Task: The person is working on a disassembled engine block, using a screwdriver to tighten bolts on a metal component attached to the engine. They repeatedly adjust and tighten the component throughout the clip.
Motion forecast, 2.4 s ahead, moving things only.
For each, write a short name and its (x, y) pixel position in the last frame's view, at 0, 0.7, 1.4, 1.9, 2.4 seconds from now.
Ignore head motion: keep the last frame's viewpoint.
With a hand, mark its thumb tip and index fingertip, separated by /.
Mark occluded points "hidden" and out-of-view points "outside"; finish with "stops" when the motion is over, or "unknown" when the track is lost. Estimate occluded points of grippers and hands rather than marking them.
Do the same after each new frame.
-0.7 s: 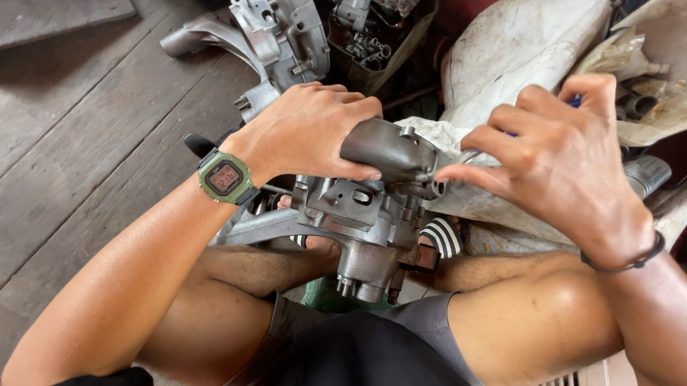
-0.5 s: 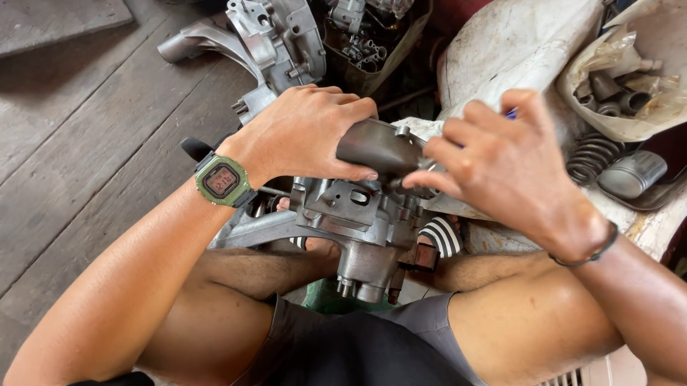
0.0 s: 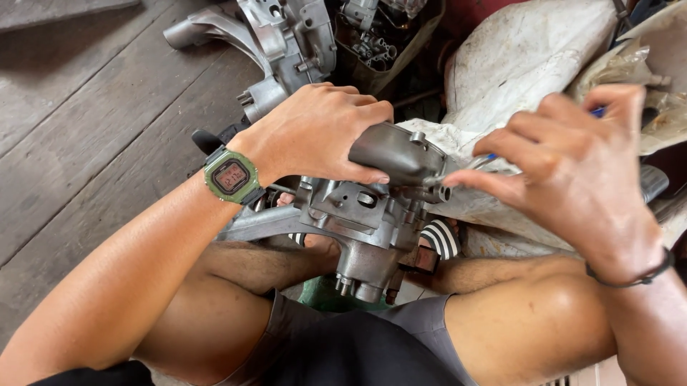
blue-handled screwdriver: (515, 148) (546, 141) (516, 139) (516, 142) (525, 142)
right hand: (437, 174)/(487, 154) (457, 163)/(517, 147) (436, 172)/(477, 151) (436, 162)/(467, 151) (443, 155)/(469, 158)

